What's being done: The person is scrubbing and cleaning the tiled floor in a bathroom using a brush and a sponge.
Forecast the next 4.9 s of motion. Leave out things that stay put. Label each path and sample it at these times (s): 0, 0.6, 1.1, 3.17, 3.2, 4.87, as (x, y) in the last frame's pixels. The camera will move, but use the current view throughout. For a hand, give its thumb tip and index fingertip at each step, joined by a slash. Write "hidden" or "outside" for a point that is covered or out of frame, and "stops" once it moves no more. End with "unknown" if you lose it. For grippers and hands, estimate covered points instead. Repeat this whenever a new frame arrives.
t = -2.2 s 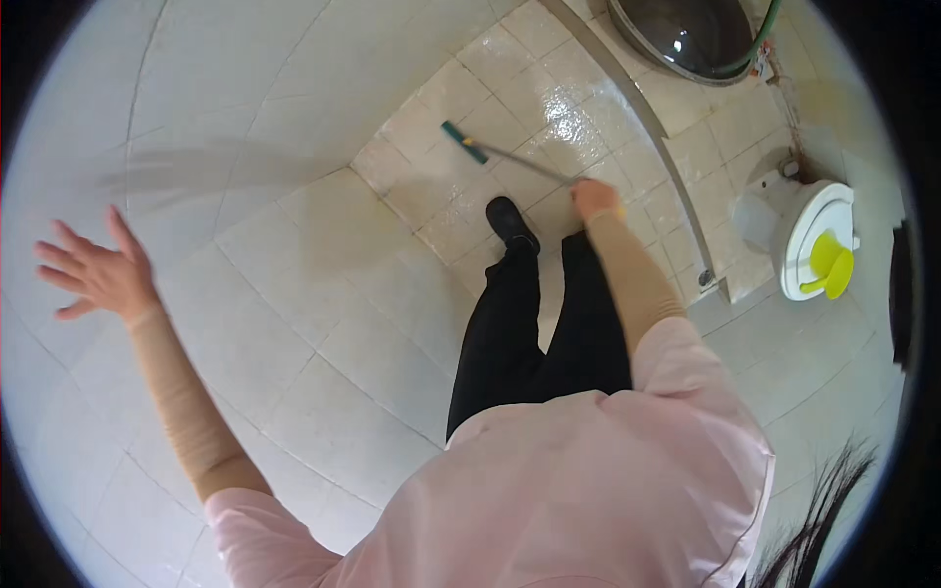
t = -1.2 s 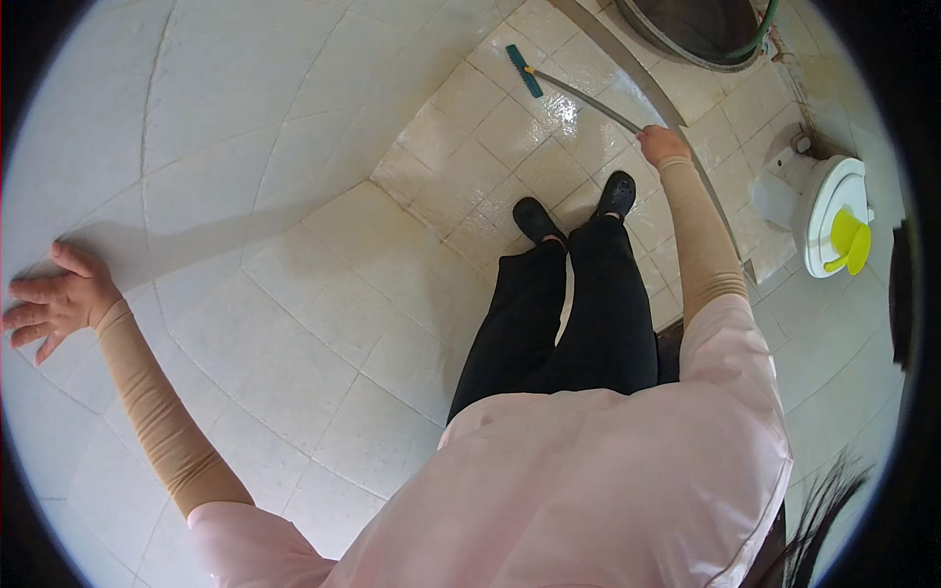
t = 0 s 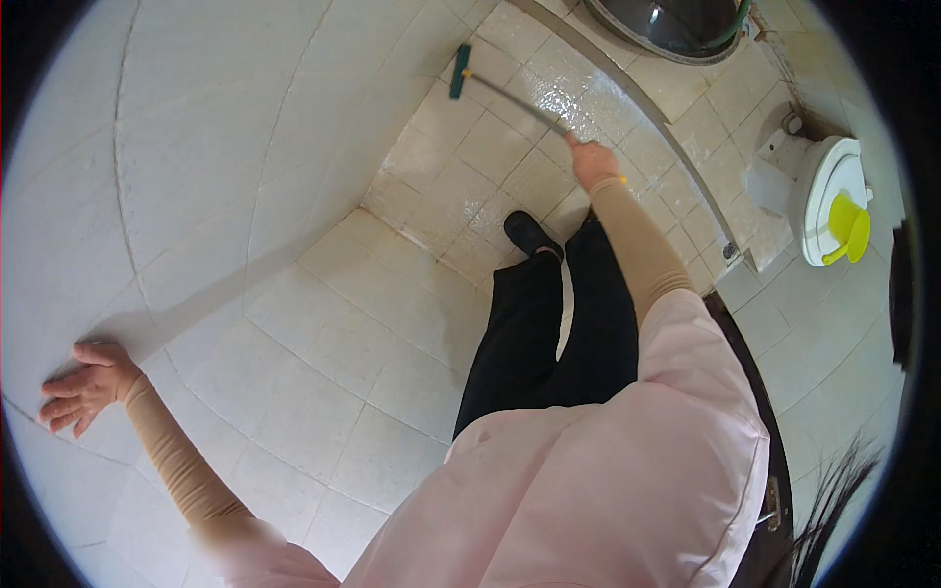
long-handled green floor brush: (509, 97) (603, 120) (608, 134) (599, 122) (616, 138) (556, 95)
left hand: (75, 339)/(39, 392) (77, 338)/(40, 388) (76, 337)/(39, 385) (79, 327)/(40, 374) (79, 326)/(40, 372) unknown
right hand: (582, 153)/(572, 135) (656, 212)/(654, 191) (653, 220)/(655, 204) (652, 204)/(652, 194) (666, 226)/(668, 217) (624, 177)/(618, 161)

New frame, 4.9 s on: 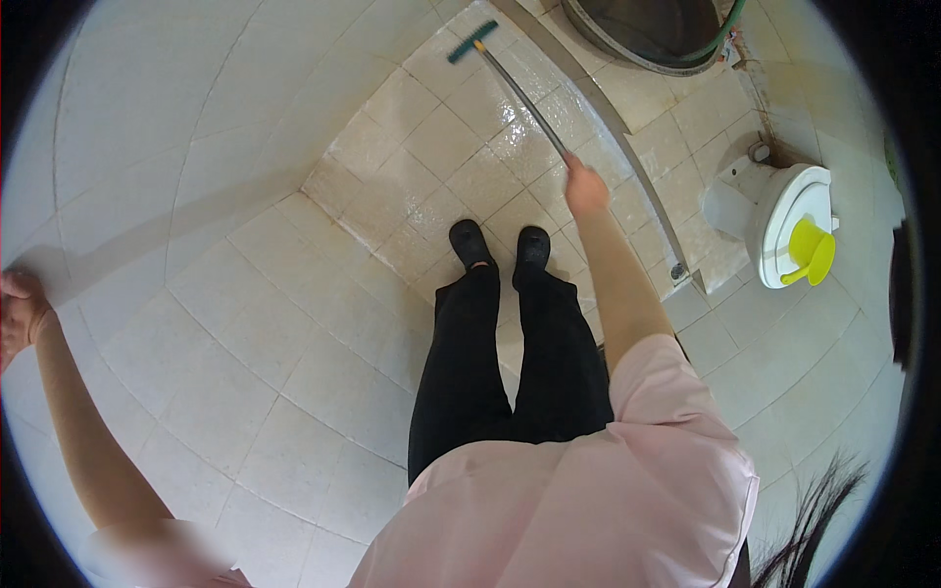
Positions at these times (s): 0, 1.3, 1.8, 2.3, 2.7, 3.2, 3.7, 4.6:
long-handled green floor brush: (515, 88) (513, 129) (518, 155) (568, 201) (585, 235) (585, 252) (603, 202) (631, 254)
right hand: (574, 178)/(570, 161) (568, 230)/(566, 211) (575, 253)/(574, 233) (609, 299)/(612, 290) (606, 329)/(610, 321) (580, 343)/(586, 334) (588, 292)/(592, 275) (604, 323)/(610, 310)

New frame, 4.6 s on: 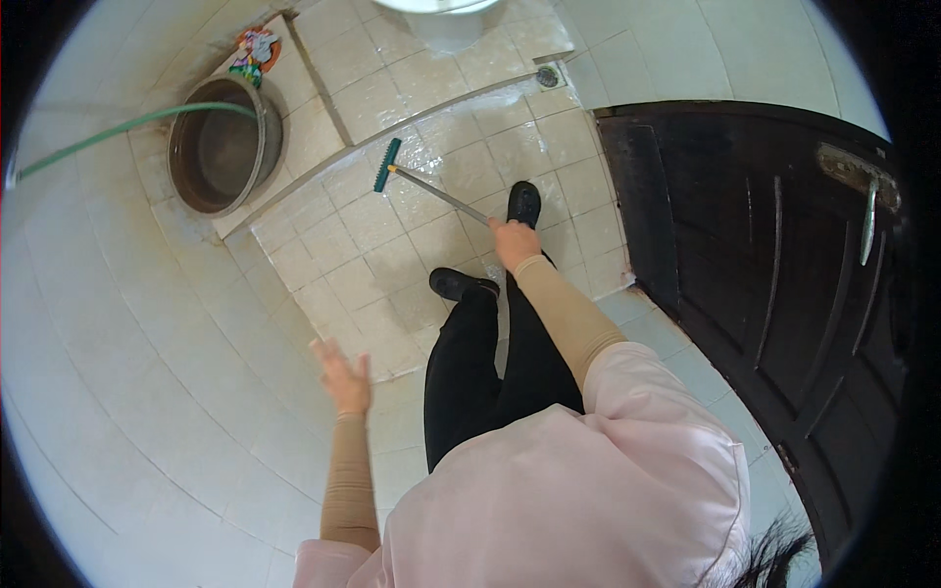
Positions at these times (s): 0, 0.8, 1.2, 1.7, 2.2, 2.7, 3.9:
long-handled green floor brush: (432, 190) (585, 129) (587, 136) (578, 133) (578, 137) (511, 158) (467, 173)
dark wooden door with metal handle: (757, 265) (757, 265) (817, 232) (823, 176) stops
left hand: (360, 360)/(324, 344) (845, 214)/(842, 225) (872, 248)/(864, 249) (806, 225)/(798, 202) (581, 224)/(563, 222) (573, 217)/(552, 215) (527, 195)/(504, 202)
right hand: (503, 235)/(497, 220) (609, 208)/(609, 197) (614, 213)/(616, 201) (613, 214)/(615, 202) (610, 221)/(613, 206) (564, 239)/(567, 228) (545, 203)/(539, 196)

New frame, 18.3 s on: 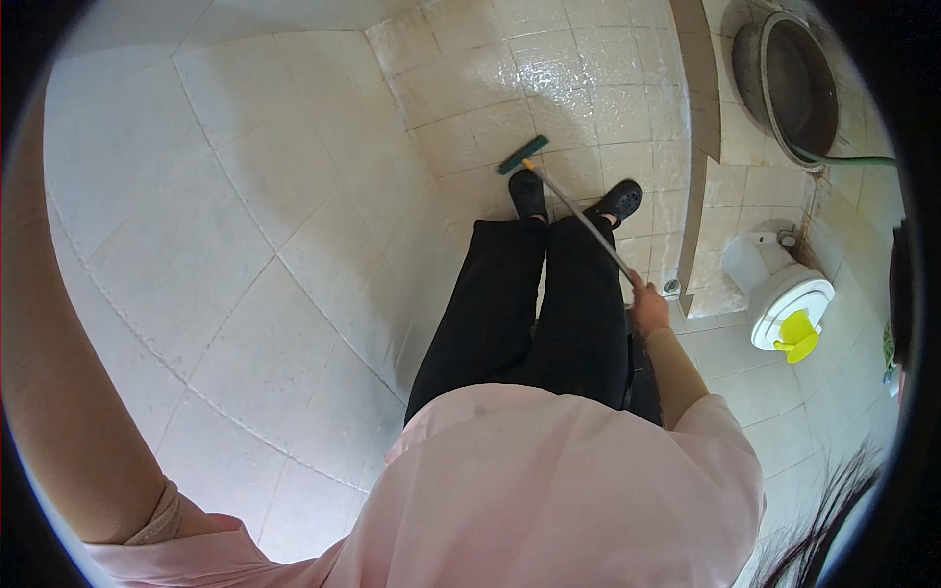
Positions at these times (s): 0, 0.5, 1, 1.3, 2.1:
long-handled green floor brush: (573, 210) (500, 54) (622, 233) (613, 205) (674, 212)
right hand: (635, 290)/(630, 268) (553, 135)/(548, 116) (656, 319)/(656, 302) (633, 296)/(632, 278) (646, 275)/(650, 263)

